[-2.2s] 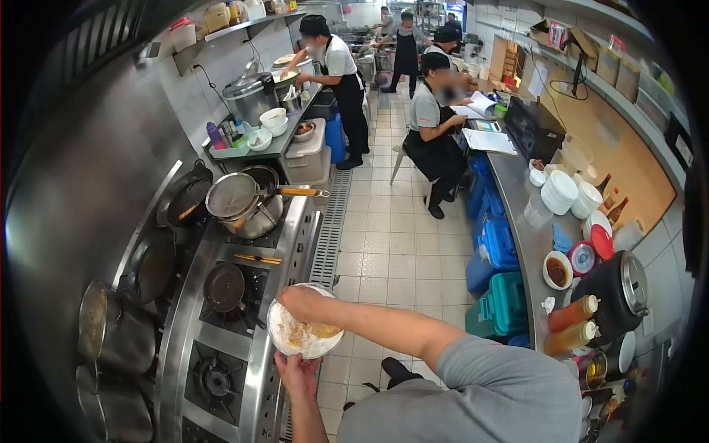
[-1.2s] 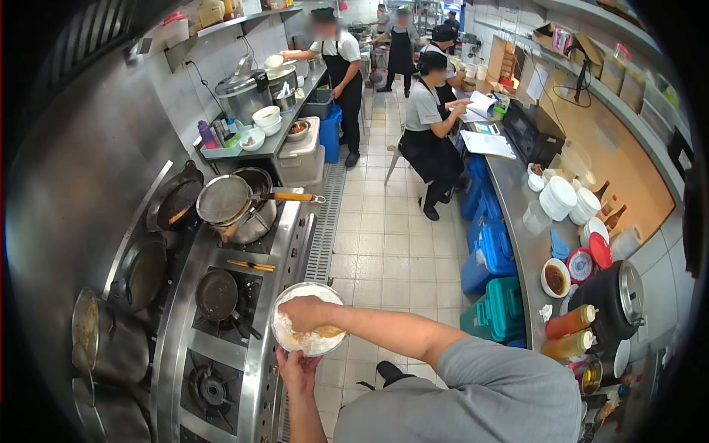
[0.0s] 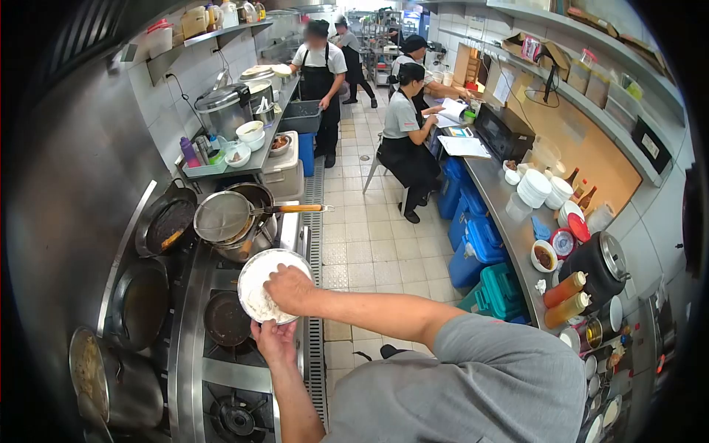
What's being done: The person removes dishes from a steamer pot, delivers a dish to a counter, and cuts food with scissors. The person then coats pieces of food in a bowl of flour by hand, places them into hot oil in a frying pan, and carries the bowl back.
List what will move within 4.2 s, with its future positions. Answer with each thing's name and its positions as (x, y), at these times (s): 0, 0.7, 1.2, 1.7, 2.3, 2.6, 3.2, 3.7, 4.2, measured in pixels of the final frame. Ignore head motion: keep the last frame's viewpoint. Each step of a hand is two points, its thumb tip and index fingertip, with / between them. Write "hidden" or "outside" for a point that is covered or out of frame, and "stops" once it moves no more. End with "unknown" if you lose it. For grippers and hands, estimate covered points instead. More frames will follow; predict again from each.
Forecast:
metal bowl of flour: (275, 286) (262, 287) (267, 293) (274, 299) (268, 299) (251, 291) (199, 223) (185, 223) (187, 221)
flour-coated food piece: hidden hidden (265, 298) (261, 302) (255, 305) (233, 294) (174, 206) (178, 223) (156, 190)
flour-coated food piece: hidden hidden (292, 303) (292, 304) (293, 305) (274, 293) (210, 214) (201, 218) (198, 213)
left hand: (272, 317)/(259, 307) (257, 316)/(245, 307) (262, 322)/(248, 311) (266, 329)/(253, 319) (259, 329)/(246, 318) (243, 318)/(232, 310) (200, 243)/(191, 247) (187, 236)/(180, 245) (190, 238)/(182, 248)
right hand: (275, 298)/(272, 289) (261, 295)/(258, 290) (261, 293)/(253, 287) (260, 310)/(254, 305) (273, 307)/(256, 298) (245, 289)/(227, 283) (180, 207)/(173, 205) (182, 219)/(179, 218) (159, 189)/(154, 191)

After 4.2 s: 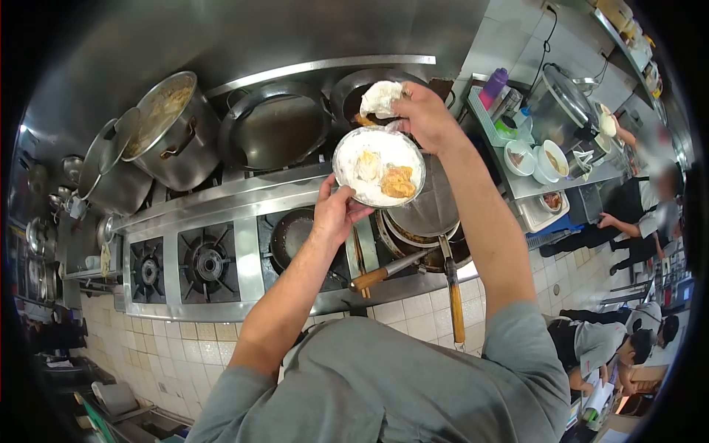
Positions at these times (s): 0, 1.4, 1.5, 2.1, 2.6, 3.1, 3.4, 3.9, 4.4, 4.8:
metal bowl of flour: (379, 166) (347, 191) (351, 188) (284, 233) (291, 235) (317, 239) (296, 252) (286, 244) (269, 243) (262, 247)
flour-coated food piece: (381, 99) (409, 122) (409, 122) (409, 122) hidden hidden hidden hidden hidden hidden
flour-coated food piece: (369, 165) (331, 190) (333, 191) (399, 114) (390, 117) (390, 117) (390, 117) hidden hidden hidden
flour-coated food piece: (399, 177) (367, 218) (358, 220) (305, 232) (311, 232) (329, 241) (303, 253) (273, 265) (270, 251) (252, 262)
flour-coated food piece: (397, 189) hidden hidden (306, 247) (312, 248) (332, 258) hidden hidden hidden hidden
left hand: (351, 188)/(340, 173) (324, 219)/(312, 201) (327, 214)/(316, 197) (269, 266)/(257, 248) (273, 269)/(265, 252) (293, 268)/(287, 246) (276, 280)/(270, 257) (267, 273)/(259, 253) (254, 273)/(246, 255) (248, 277)/(238, 258)
right hand: (388, 103)/(382, 95) (341, 187)/(337, 180) (343, 182)/(341, 177) (407, 106)/(407, 103) (325, 157)/(318, 148) (328, 240)/(319, 222) (308, 256)/(297, 235) (284, 260)/(273, 251) (282, 237)/(278, 231) (252, 269)/(245, 264)

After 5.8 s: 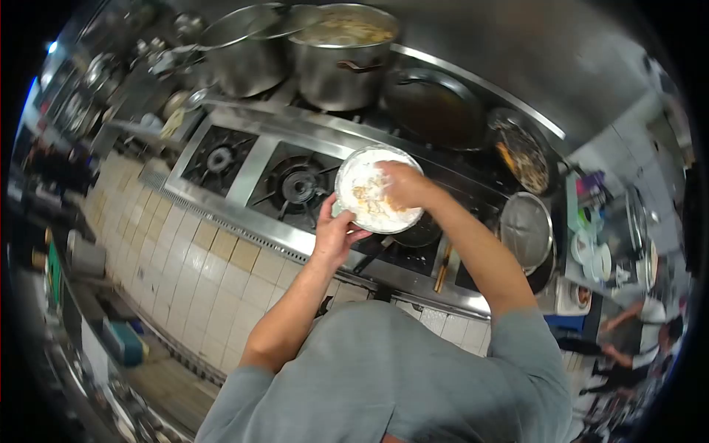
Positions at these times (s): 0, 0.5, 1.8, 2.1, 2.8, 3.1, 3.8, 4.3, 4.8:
metal bowl of flour: (380, 189) (430, 205) (428, 196) (422, 188) (433, 199) (428, 196) (465, 196) (460, 198) (458, 194)
flour-coated food piece: (380, 193) (413, 202) (418, 200) (426, 187) (433, 183) (434, 200) (491, 181) (542, 179) (535, 174)
flour-coated food piece: hidden hidden hidden (415, 214) (423, 222) (421, 218) (453, 211) (451, 219) (445, 207)
left hand: (354, 212)/(344, 193) (401, 217)/(395, 199) (399, 211)/(390, 190) (395, 207)/(387, 186) (405, 212)/(397, 191) (403, 209)/(395, 191) (441, 207)/(434, 190) (439, 214)/(426, 194) (438, 212)/(424, 190)
right hand: (387, 188)/(377, 170) (415, 204)/(409, 188) (429, 198)/(422, 193) (439, 187)/(430, 180) (442, 177)/(436, 166) (451, 211)/(446, 210) (498, 180)/(496, 170) (541, 173)/(544, 171) (455, 214)/(448, 191)

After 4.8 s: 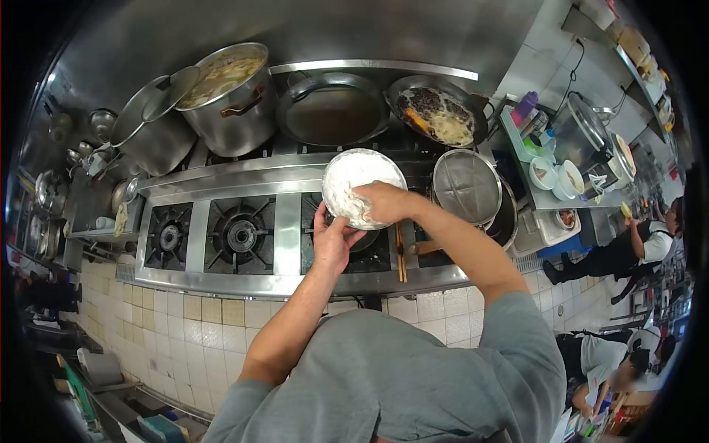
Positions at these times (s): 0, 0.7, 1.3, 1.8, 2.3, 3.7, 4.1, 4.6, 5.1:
metal bowl of flour: (363, 188) (356, 193) (368, 191) (364, 192) (360, 193) (381, 196) (408, 174) (358, 203) (207, 323)
flour-coated food piece: (358, 206) (366, 197) (362, 198) (357, 193) (354, 200) (372, 188) (412, 168) (459, 124) (455, 128)
left hand: (347, 216)/(331, 198) (339, 218)/(327, 201) (344, 216)/(334, 198) (343, 215)/(331, 198) (338, 215)/(327, 198) (358, 217)/(349, 197) (389, 194)/(378, 179) (337, 230)/(328, 214) (211, 355)/(208, 343)
right hand: (370, 208)/(356, 189) (381, 196)/(366, 183) (379, 199)/(368, 190) (361, 190)/(359, 177) (362, 195)/(349, 188) (383, 188)/(376, 183) (429, 159)/(421, 148) (466, 118)/(464, 110) (556, 168)/(563, 158)

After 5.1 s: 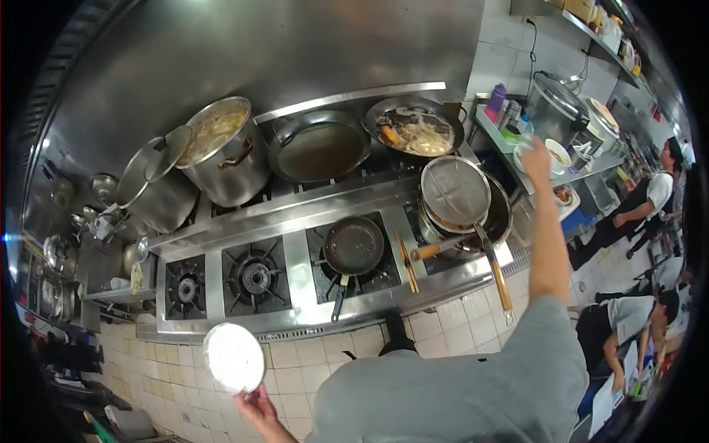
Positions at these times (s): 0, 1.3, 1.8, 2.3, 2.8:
metal bowl of flour: (234, 358) (235, 418) (187, 430) outside hidden
left hand: (240, 387)/(237, 377) outside outside outside unknown
right hand: (529, 146)/(533, 135) (481, 281)/(475, 278) (480, 290)/(477, 292) (376, 336)/(379, 334) (210, 372)/(222, 367)

